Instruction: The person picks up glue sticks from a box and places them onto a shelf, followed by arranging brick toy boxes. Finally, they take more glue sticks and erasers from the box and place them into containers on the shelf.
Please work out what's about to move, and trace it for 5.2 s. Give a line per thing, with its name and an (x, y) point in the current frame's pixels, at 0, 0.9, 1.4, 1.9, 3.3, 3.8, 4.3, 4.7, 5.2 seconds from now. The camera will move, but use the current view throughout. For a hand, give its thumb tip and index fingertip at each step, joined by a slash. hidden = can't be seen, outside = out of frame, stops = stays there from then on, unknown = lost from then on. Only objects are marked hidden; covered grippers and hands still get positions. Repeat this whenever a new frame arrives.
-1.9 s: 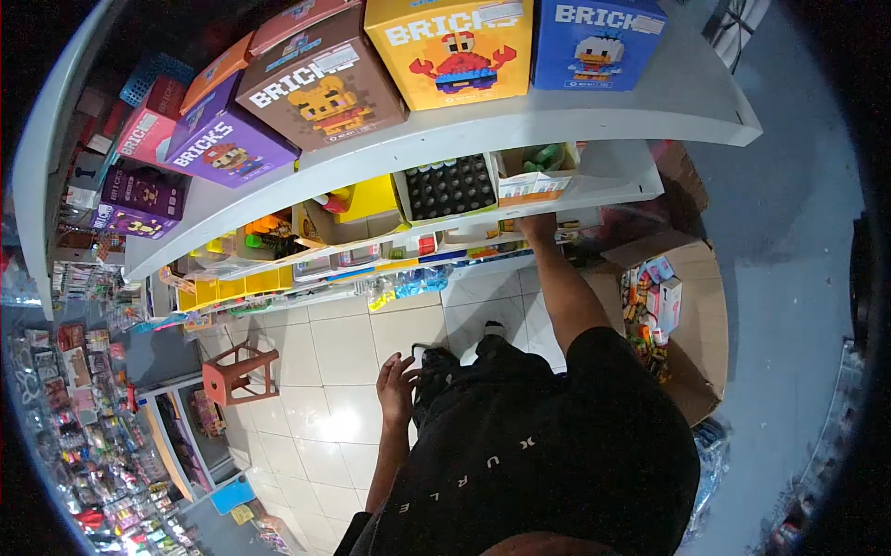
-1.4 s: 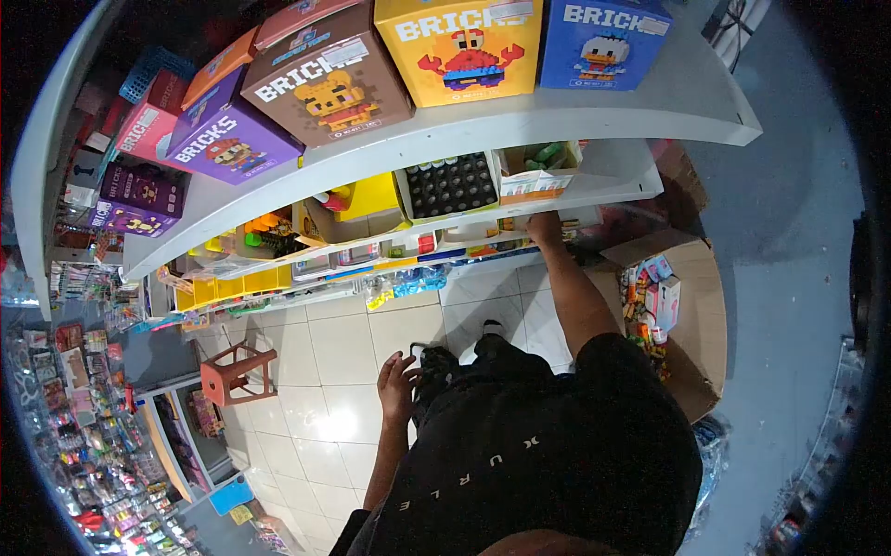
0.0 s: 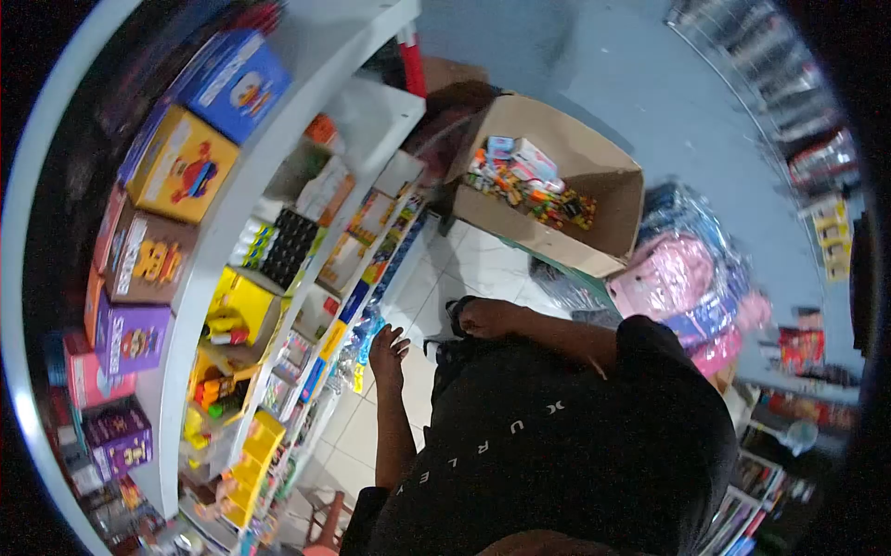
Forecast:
large yellow glue stick with red label: hidden hidden hidden hidden (505, 246) (476, 343) (469, 390) (453, 421) (392, 422)
orange-capped glue stick: hidden hidden hidden hidden (511, 281) (476, 376) (438, 417) (419, 446) (382, 451)
white eraser in orange sleeve: hidden hidden hidden hidden hidden (459, 369) (426, 439) (407, 470) (365, 471)
left hand: (387, 332)/(390, 326) (467, 258)/(465, 263) (479, 299)/(475, 304) (490, 311)/(485, 314) (468, 276)/(484, 265) (436, 372)/(450, 346) (437, 423)/(434, 428) (415, 452)/(412, 459) (380, 451)/(374, 464)
right hand: (471, 333)/(467, 326) (564, 233)/(563, 232) (545, 234)/(545, 231) (538, 225)/(539, 218) (498, 265)/(489, 245) (466, 363)/(458, 347) (445, 405)/(444, 394) (442, 441)/(437, 430) (383, 444)/(369, 430)

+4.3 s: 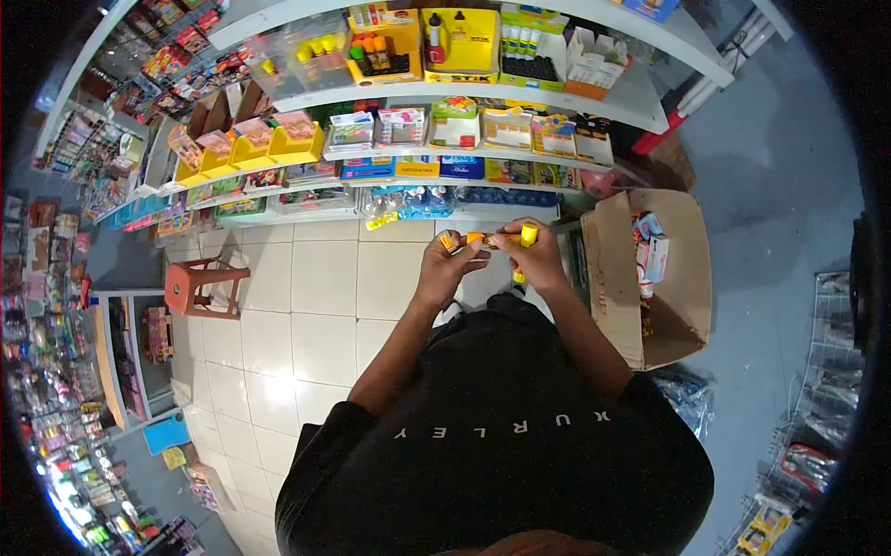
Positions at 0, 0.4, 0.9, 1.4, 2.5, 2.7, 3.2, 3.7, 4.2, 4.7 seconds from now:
large yellow glue stick with red label: (525, 252) (489, 253) (460, 196) (443, 137) (406, 31) (405, 34) (403, 35) (401, 61) (388, 72) (321, 46)
orange-capped glue stick: (482, 239) (442, 236) (416, 204) (406, 158) (384, 46) stops
white eraser in orange sleeve: (448, 242) (403, 241) (381, 199) (384, 144) (363, 86) (364, 88) (363, 85) (355, 83) (338, 90) (294, 89)
left hand: (474, 243)/(464, 245) (431, 236)/(420, 239) (414, 202)/(395, 203) (413, 152)/(405, 149) (377, 97)/(367, 71) (376, 100)/(368, 72) (375, 98)/(371, 76) (379, 91)/(367, 85) (374, 95)/(352, 92) (323, 87)/(303, 87)
right hand: (499, 238)/(506, 234) (460, 255)/(464, 247) (430, 197)/(433, 181) (420, 141)/(424, 142) (385, 35)/(395, 27) (388, 39)/(394, 31) (391, 40)/(392, 31) (405, 32)/(394, 37) (387, 48)/(389, 48) (327, 34)/(333, 25)

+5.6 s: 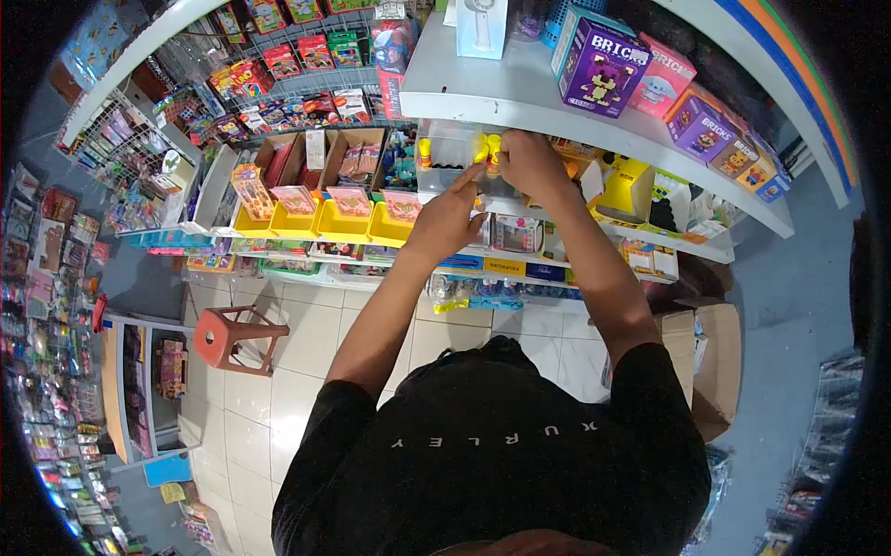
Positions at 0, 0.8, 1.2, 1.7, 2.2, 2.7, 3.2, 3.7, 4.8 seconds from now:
white eraser in orange sleeve: (479, 203) (474, 205) (474, 217) (450, 282) (431, 331) (458, 287) (520, 285) (513, 304) (597, 254)
left hand: (483, 216)/(474, 197) (478, 214)/(473, 196) (477, 228)/(471, 209) (442, 341)/(432, 336) (441, 333)/(436, 340) (448, 279)/(475, 275) (514, 273)/(535, 272) (499, 288)/(511, 285) (566, 340)/(550, 333)
right hand: (499, 156)/(510, 154) (502, 157)/(503, 140) (498, 164)/(504, 151) (502, 175)/(485, 170) (489, 198)/(486, 186) (491, 309)/(490, 299) (524, 295)/(529, 282) (516, 310)/(512, 299) (598, 253)/(601, 250)

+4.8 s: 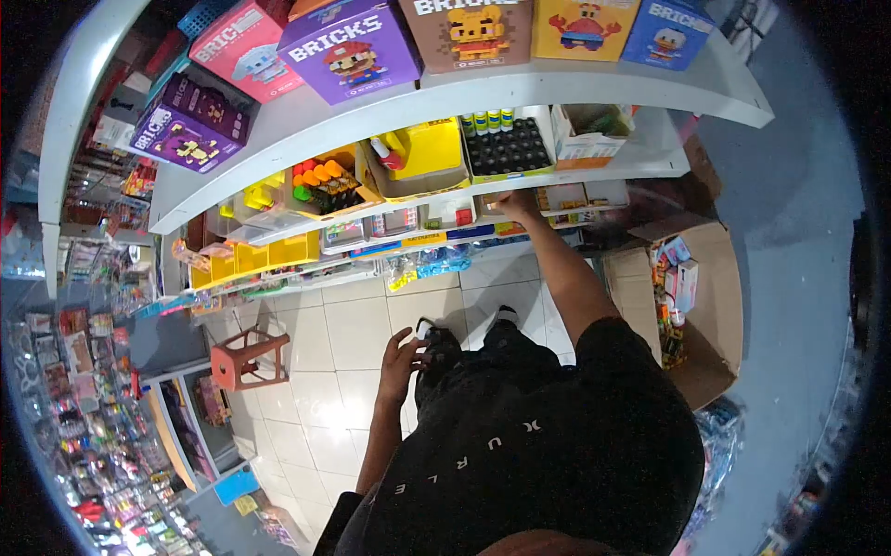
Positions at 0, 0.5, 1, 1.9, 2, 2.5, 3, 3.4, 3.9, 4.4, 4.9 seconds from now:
left hand: (415, 341)/(411, 329) (420, 357)/(417, 349) (423, 369)/(420, 360) (499, 365)/(500, 351) (507, 370)/(506, 356) (585, 356)/(575, 343) (603, 368)/(590, 361) (565, 395)/(550, 392) stops
right hand: (494, 204)/(500, 199) (492, 203)/(494, 192) (499, 217)/(501, 212) (555, 405)/(562, 397) (558, 402)/(565, 393) (671, 354)/(672, 352) (630, 343)/(630, 342) (626, 294)/(628, 293) (628, 320)/(629, 320) (629, 289)/(630, 290) (619, 291)/(620, 292)

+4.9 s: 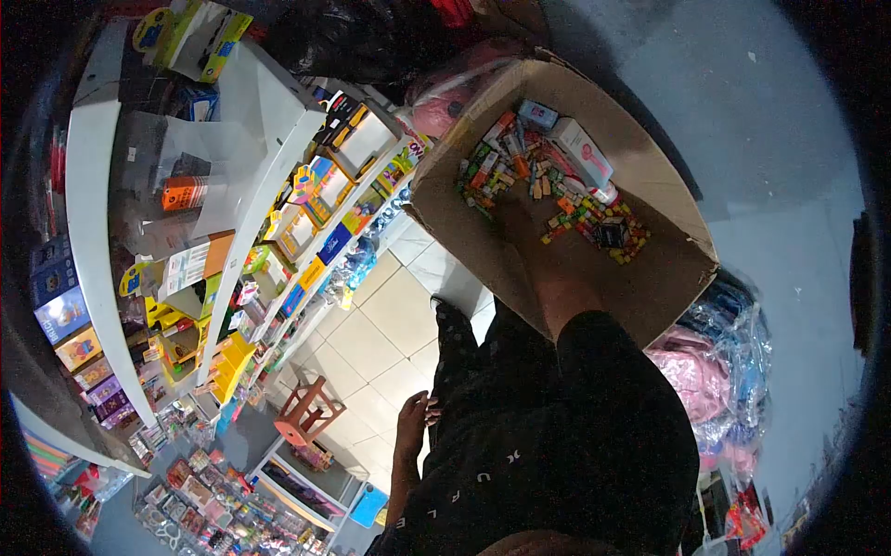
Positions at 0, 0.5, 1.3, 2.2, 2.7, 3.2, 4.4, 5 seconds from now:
black eraser with yellow label: hidden hidden (509, 319) (355, 430) (323, 452) (328, 453) (391, 135) (400, 132)
green eraser: hidden hidden hidden (347, 445) (327, 467) (329, 467) (333, 399) (334, 385)
eraser in orange-yellow sleeve: hidden hidden hidden (347, 441) (318, 457) (320, 458) hidden hidden
left hand: (424, 398)/(427, 393) (421, 399)/(425, 395) (390, 371)/(406, 354) (331, 433)/(347, 420) (314, 456)/(321, 443) (319, 456)/(322, 445) (320, 386)/(325, 372) (315, 370)/(326, 356)
right hand: (496, 212)/(502, 210) (507, 220)/(513, 218) (496, 334)/(513, 328) (354, 440)/(343, 416) (329, 460)/(324, 447) (333, 459)/(327, 450) (383, 139)/(389, 130) (397, 135)/(407, 133)

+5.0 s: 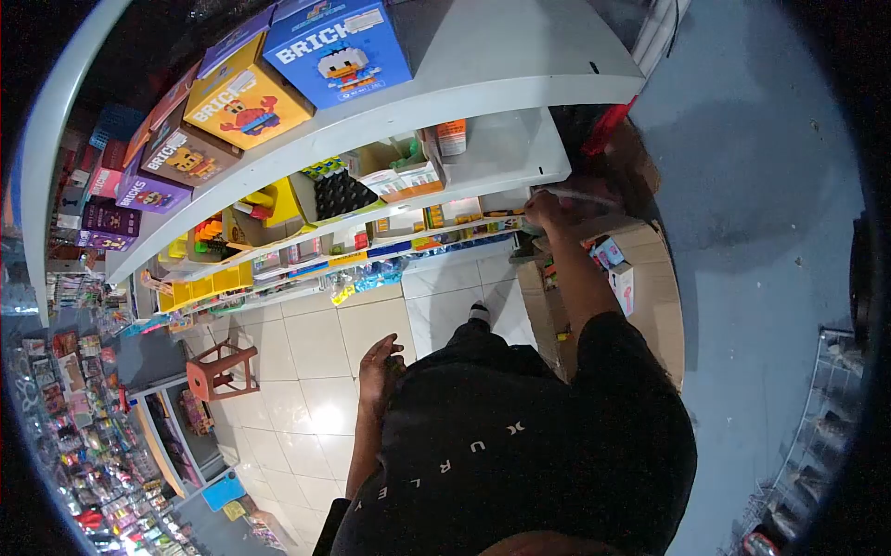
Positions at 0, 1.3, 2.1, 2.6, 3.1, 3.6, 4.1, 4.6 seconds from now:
green eraser: (394, 366) (361, 317) (322, 329) (338, 241) (330, 245) (312, 257) stops
eraser in orange-yellow sleeve: hidden (349, 317) (310, 346) (270, 375) (273, 381) (255, 349) (250, 339) (272, 347)
left hand: (389, 344)/(395, 337) (330, 294)/(366, 283) (303, 336)/(318, 321) (265, 367)/(269, 353) (267, 372)/(272, 361) (245, 343)/(254, 322) (240, 334)/(252, 306) (258, 343)/(280, 326)
right hand: (527, 206)/(532, 209) (462, 246)/(460, 231) (335, 331)/(337, 325) (341, 238)/(344, 234) (336, 253)/(339, 237) (336, 281)/(334, 270) (291, 328)/(289, 318) (275, 357)/(272, 345)

